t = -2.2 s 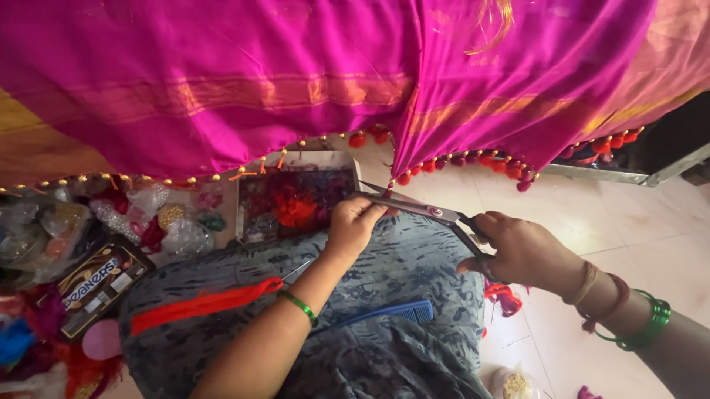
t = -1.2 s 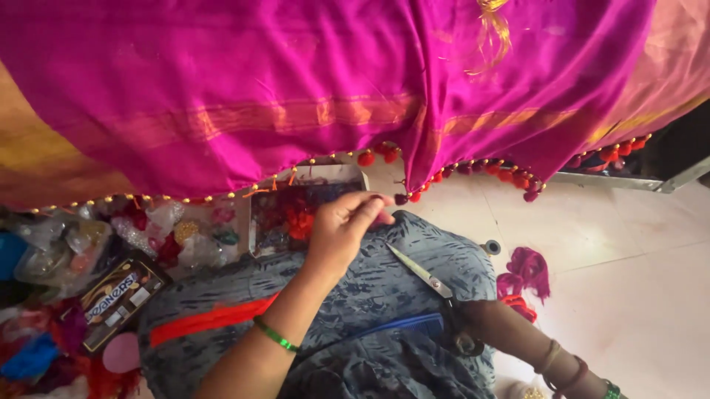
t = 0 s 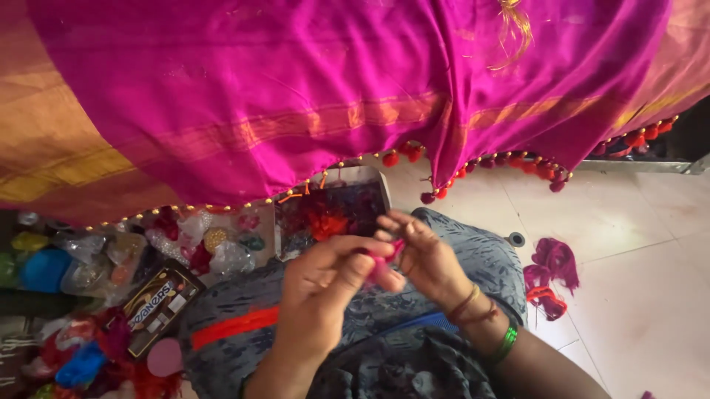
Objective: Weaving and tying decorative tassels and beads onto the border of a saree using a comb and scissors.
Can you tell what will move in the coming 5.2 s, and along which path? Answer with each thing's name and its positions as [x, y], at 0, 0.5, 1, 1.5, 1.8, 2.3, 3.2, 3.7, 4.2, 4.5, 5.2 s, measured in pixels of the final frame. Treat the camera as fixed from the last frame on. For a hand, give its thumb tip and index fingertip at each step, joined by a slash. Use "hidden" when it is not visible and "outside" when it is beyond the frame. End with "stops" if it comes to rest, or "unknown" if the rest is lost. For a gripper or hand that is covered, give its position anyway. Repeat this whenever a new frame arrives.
blue plastic comb: [422, 321] [422, 321] [422, 321] [422, 321] [422, 321] [422, 321] [419, 312] [463, 330] [693, 283] [483, 255] [480, 246]
magenta thread bundle: [379, 262] [330, 283] [283, 303] [511, 246] [439, 268] [432, 258] [322, 279] [405, 272] [464, 267] [489, 264] [476, 269]
left hand: [366, 262]/[386, 252] [328, 246]/[319, 245] [355, 254]/[366, 226] [371, 275]/[357, 233] [450, 298]/[436, 259] [384, 293]/[375, 275] [316, 251]/[315, 240] [412, 232]/[412, 223] [559, 241]/[565, 231] [454, 300]/[462, 300] [434, 302]/[438, 302]
right hand: [409, 222]/[388, 213] [384, 202]/[384, 175] [366, 254]/[366, 247] [560, 208]/[562, 202] [447, 267]/[448, 257] [507, 251]/[509, 240] [462, 317]/[461, 302] [513, 338]/[504, 324] [635, 318]/[648, 308] [510, 286]/[519, 283] [519, 274]/[519, 269]

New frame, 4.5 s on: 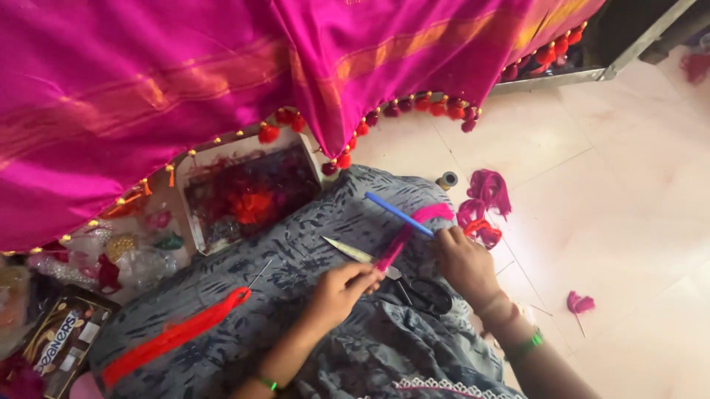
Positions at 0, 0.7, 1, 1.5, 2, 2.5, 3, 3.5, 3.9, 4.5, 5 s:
blue plastic comb: [406, 218] [405, 207] [442, 179] [424, 183] [425, 187] [399, 214] [471, 187] [467, 188] [441, 192] [452, 176] [393, 216]
magenta thread bundle: [406, 233] [395, 238] [399, 242] [394, 240] [390, 242] [388, 238] [393, 240] [394, 242] [399, 239] [396, 242] [387, 245]
left hand: [374, 278]/[383, 275] [357, 283]/[361, 281] [360, 285]/[365, 283] [354, 281]/[358, 280] [349, 279]/[352, 278] [349, 278]/[350, 278] [349, 281]/[350, 281] [345, 278]/[345, 279] [353, 279]/[353, 279] [347, 276]/[348, 277] [342, 278]/[343, 278]
right hand: [435, 246]/[444, 241] [444, 230]/[444, 224] [452, 214]/[458, 212] [441, 222]/[446, 216] [443, 230]/[447, 224] [439, 244]/[442, 231] [468, 222]/[470, 221] [467, 234]/[473, 231] [457, 229]/[462, 226] [459, 223]/[463, 217] [440, 248]/[445, 228]

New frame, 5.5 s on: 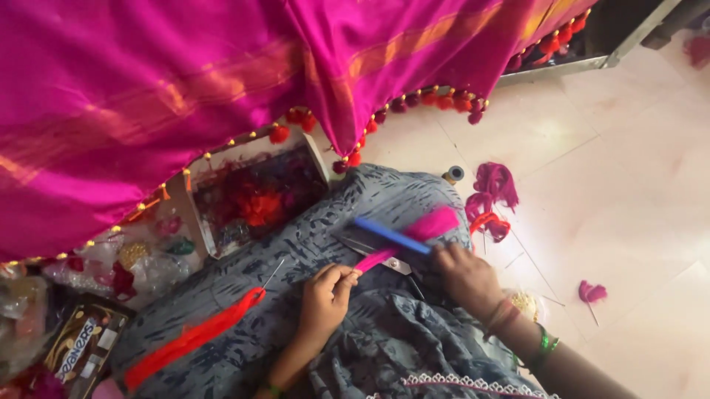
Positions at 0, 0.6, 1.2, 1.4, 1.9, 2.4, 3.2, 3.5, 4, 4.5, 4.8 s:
blue plastic comb: [396, 237] [447, 198] [402, 252] [384, 244] stops
magenta thread bundle: [406, 241] [403, 239] [397, 225] [394, 220] [388, 203] [521, 106] hidden hidden hidden [475, 134] [373, 196]
magenta saree with gold border: [272, 67] [272, 67] [272, 67] [272, 67] [272, 67] [257, 51] [281, 47] [290, 51] [301, 57] [273, 46] [273, 46]
left hand: [353, 273]/[355, 272] [347, 274]/[347, 276] [321, 235]/[322, 228] [339, 251]/[342, 230] [329, 238]/[327, 237] [258, 165]/[261, 147] [253, 180]/[260, 185] [286, 197]/[284, 179] [295, 212]/[292, 195] [312, 186]/[297, 151] [383, 219]/[378, 172]
right hand: [449, 262]/[447, 249] [468, 243]/[468, 224] [402, 238]/[395, 218] [348, 257]/[337, 239] [525, 123]/[517, 122] [554, 43]/[553, 48] unknown

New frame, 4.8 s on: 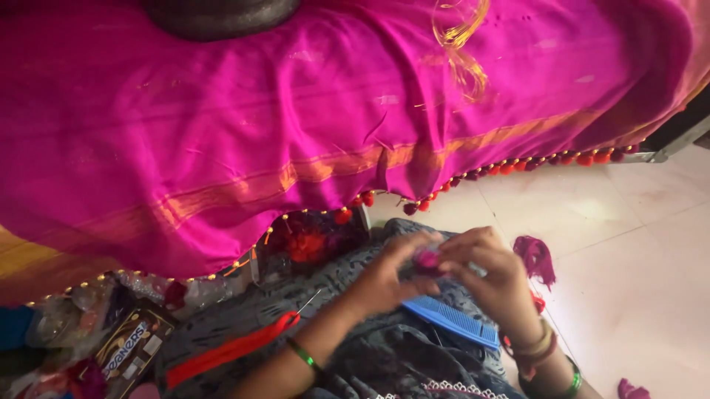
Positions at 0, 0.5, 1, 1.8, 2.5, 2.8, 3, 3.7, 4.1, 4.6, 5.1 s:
magenta thread bundle: [427, 259] [487, 261] [481, 261] [439, 270] [528, 250] [471, 252] [466, 257] [453, 263] [438, 253] hidden hidden
left hand: [434, 282]/[431, 237] [402, 300]/[387, 300] [397, 214]/[401, 208] [422, 294]/[411, 293] [383, 214]/[376, 200] [385, 201]/[405, 200] [415, 218]/[417, 208] [419, 220]/[424, 219] [426, 248]/[426, 245] [418, 262]/[415, 258] [417, 265]/[417, 260]
right hand: [445, 265]/[446, 259] [671, 206]/[647, 205] [528, 229]/[522, 220] [501, 230]/[492, 229] [572, 218]/[567, 214] [538, 224]/[533, 216] [525, 228]/[518, 220] [494, 236]/[486, 230] [462, 247]/[447, 234] [444, 247]/[431, 234] [444, 250]/[432, 238]

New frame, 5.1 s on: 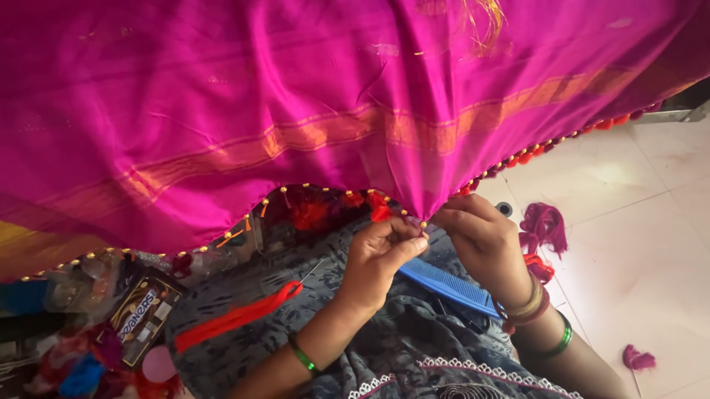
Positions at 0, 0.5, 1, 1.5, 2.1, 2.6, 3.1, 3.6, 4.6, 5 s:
magenta thread bundle: hidden hidden hidden hidden hidden [437, 240] [432, 236] [441, 251] [522, 169] [560, 172]
magenta saree with gold border: [349, 89] [352, 84] [354, 84] [350, 76] [356, 72] [357, 67] [348, 72] [352, 75] [344, 94] [346, 90]
left hand: [418, 243]/[417, 238] [421, 240]/[421, 234] [425, 241]/[424, 237] [424, 238]/[425, 230] [431, 219]/[427, 216] [441, 215]/[460, 212] [436, 205]/[454, 213] [445, 201]/[459, 209] [435, 219]/[445, 233] [428, 223]/[437, 223]
right hand: [446, 227]/[434, 215] [448, 225]/[436, 214] [447, 223]/[440, 212] [445, 240]/[432, 227] [452, 233]/[461, 225] [473, 226]/[475, 217] [459, 208]/[469, 206] [485, 181]/[498, 177] unknown

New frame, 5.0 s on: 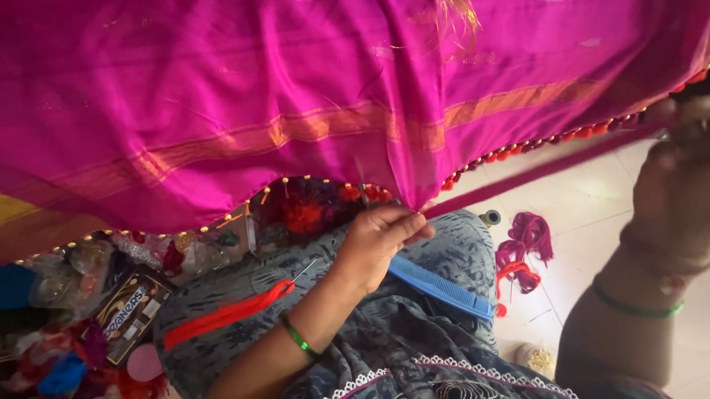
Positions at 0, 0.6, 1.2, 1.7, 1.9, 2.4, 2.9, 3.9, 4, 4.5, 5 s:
blue plastic comb: [442, 288] [442, 288] [442, 288] [442, 288] [442, 288] [442, 288] [442, 288] [486, 245] [483, 257] [481, 224] [476, 235]
magenta thread bundle: [538, 172] [464, 258] [395, 232] [402, 214] [400, 220] [399, 212] [405, 242] [393, 232] [392, 237] [387, 255] [391, 248]
magenta saree with gold border: [344, 89] [341, 85] [334, 74] [337, 66] [336, 66] [337, 68] [345, 71] [332, 77] [332, 75] [329, 69] [333, 66]
left hand: [417, 219]/[426, 219] [404, 228]/[408, 219] [394, 226]/[407, 229] [396, 213]/[405, 207] [399, 213]/[407, 211] [396, 221]/[391, 206] [408, 215]/[417, 214] [397, 211]/[407, 217] [395, 209]/[406, 218] [396, 212]/[405, 222] [399, 215]/[405, 226]

